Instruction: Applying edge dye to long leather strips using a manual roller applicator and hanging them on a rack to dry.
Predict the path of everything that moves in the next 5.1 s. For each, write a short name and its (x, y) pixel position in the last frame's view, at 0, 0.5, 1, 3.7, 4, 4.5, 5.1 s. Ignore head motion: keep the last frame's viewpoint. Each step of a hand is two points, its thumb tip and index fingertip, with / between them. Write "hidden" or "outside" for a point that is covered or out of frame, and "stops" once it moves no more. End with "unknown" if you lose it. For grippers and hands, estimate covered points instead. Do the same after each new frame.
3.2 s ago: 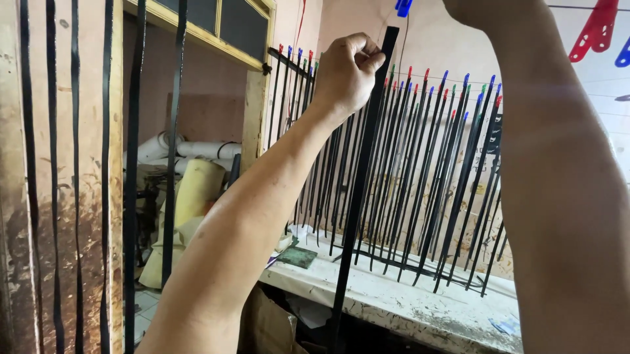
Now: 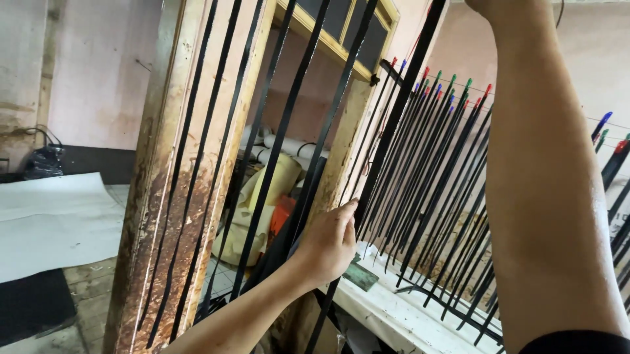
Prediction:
long black leather strip: (368, 185) (351, 188) (354, 197) (318, 211) (318, 211) hidden hidden
left hand: (349, 224)/(356, 203) (341, 225)/(346, 191) (345, 251)/(345, 200) (352, 340)/(365, 290) outside outside outside

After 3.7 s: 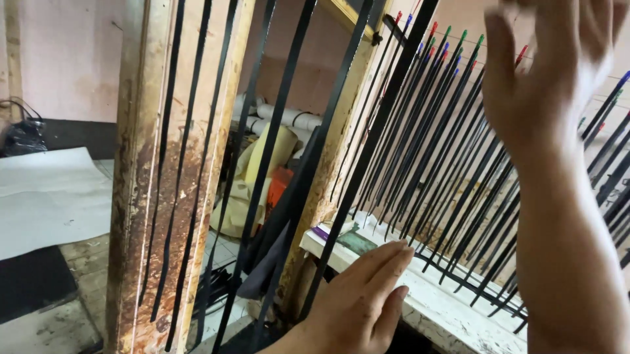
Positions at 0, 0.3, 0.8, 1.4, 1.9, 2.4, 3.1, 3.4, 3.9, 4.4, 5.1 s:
left hand: (405, 295)/(414, 249) outside/(446, 317) outside outside outside outside outside outside outside stops
right hand: (503, 28)/(510, 31) (529, 235)/(524, 254) outside outside outside outside outside outside outside outside outside

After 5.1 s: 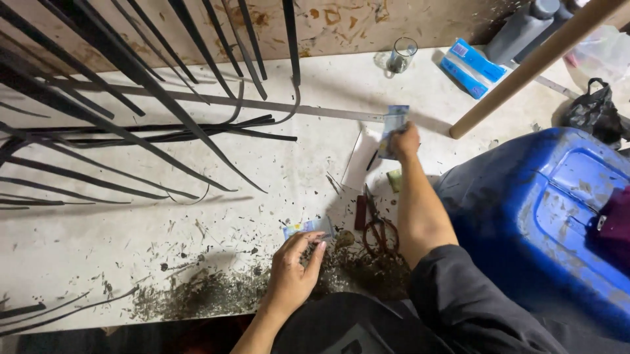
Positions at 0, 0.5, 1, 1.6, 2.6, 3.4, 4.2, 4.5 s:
long black leather strip: (162, 131) (162, 131) (162, 131) (162, 131) (170, 120) (237, 134) (276, 271) (307, 325)
blue banknote: (394, 131) (411, 138) stops
blue banknote: (307, 229) (307, 229) (295, 224) (422, 126) (411, 114) stops
left hand: (322, 247)/(323, 234) (302, 232)/(301, 221) (308, 239)/(308, 229) (303, 244)/(304, 233) (292, 211)/(291, 207) (317, 210)/(317, 202) (361, 236)/(365, 225) (407, 291)/(410, 270)
right hand: (396, 135)/(398, 128) (357, 135)/(364, 125) (304, 234)/(305, 223) (411, 128)/(433, 133) (289, 128)/(282, 119) (340, 152)/(337, 150) (410, 269)/(415, 256) (421, 299)/(434, 293)

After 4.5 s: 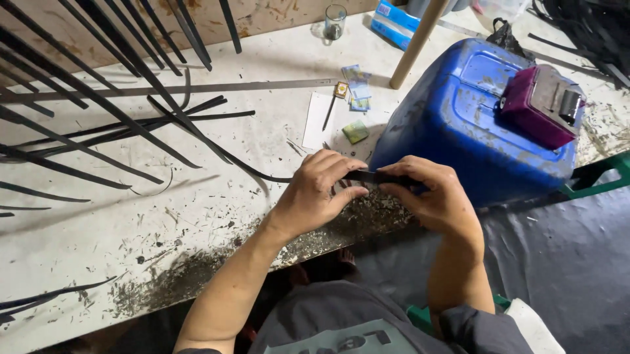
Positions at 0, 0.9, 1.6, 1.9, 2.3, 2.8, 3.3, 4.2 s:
long black leather strip: (276, 179) outside (611, 88) (600, 85) (576, 82) (568, 95) (582, 74) (551, 84)
left hand: (366, 186)/(365, 169) (519, 148)/(521, 142) (521, 104)/(509, 103) (499, 116)/(493, 100) (467, 104)/(454, 89) (487, 117)/(477, 106) (437, 99)/(431, 91) (456, 108)/(452, 101)
right hand: (378, 187)/(387, 178) (499, 151)/(510, 117) (482, 152)/(478, 151) (479, 143)/(471, 150) (485, 147)/(490, 135) (485, 142)/(492, 130) (499, 138)/(503, 129) (486, 141)/(490, 130)

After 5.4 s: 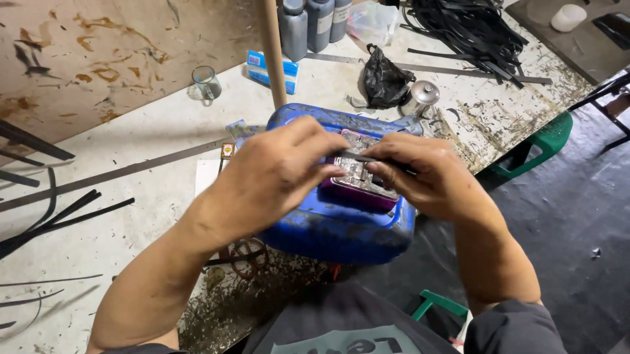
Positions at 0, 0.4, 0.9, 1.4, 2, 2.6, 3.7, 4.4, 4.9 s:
long black leather strip: (352, 155) (397, 155) (363, 108) (301, 155) (322, 172) (322, 175) (324, 175) (346, 157) (400, 151)
purple roller dye applicator: (361, 179) (361, 179) (367, 164) (361, 163) (358, 161) (354, 158) (352, 154) (378, 145) (378, 145)
left hand: (334, 166)/(331, 146) (372, 150)/(367, 156) (345, 118)/(331, 116) (334, 180)/(325, 153) (343, 187)/(334, 159) (343, 187)/(341, 161) (342, 183)/(343, 162) (325, 174)/(340, 131) (365, 144)/(374, 150)
right hand: (372, 169)/(364, 157) (395, 158)/(389, 154) (394, 160)/(392, 131) (352, 190)/(350, 129) (351, 184)/(352, 129) (352, 186)/(355, 131) (352, 186)/(356, 131) (385, 164)/(383, 138) (395, 153)/(399, 157)

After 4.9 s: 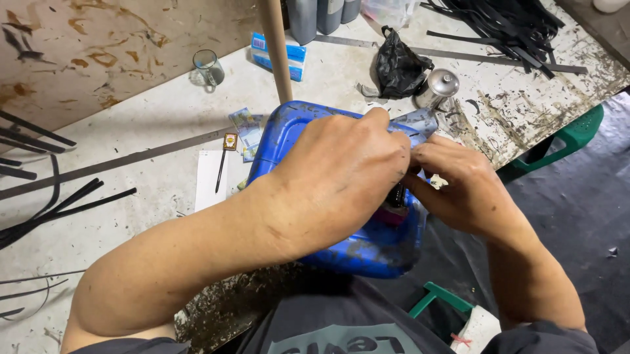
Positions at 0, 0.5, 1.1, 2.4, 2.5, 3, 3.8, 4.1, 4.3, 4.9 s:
long black leather strip: (409, 169) (265, 186) (261, 188) (371, 170) (375, 170) (390, 175) stops
left hand: (370, 162)/(379, 169) (394, 173)/(400, 185) (391, 168)/(396, 178) (360, 170)/(355, 167) (365, 170)/(360, 165) (378, 177)/(370, 174) (382, 174)/(374, 176) stops
right hand: (404, 169)/(407, 174) (410, 176)/(427, 187) (418, 175)/(419, 177) (403, 181)/(409, 180) (408, 182)/(413, 181) (424, 186)/(431, 185) (421, 183)/(436, 192) (404, 177)/(414, 182) (423, 186)/(436, 192) (429, 191)/(439, 198)

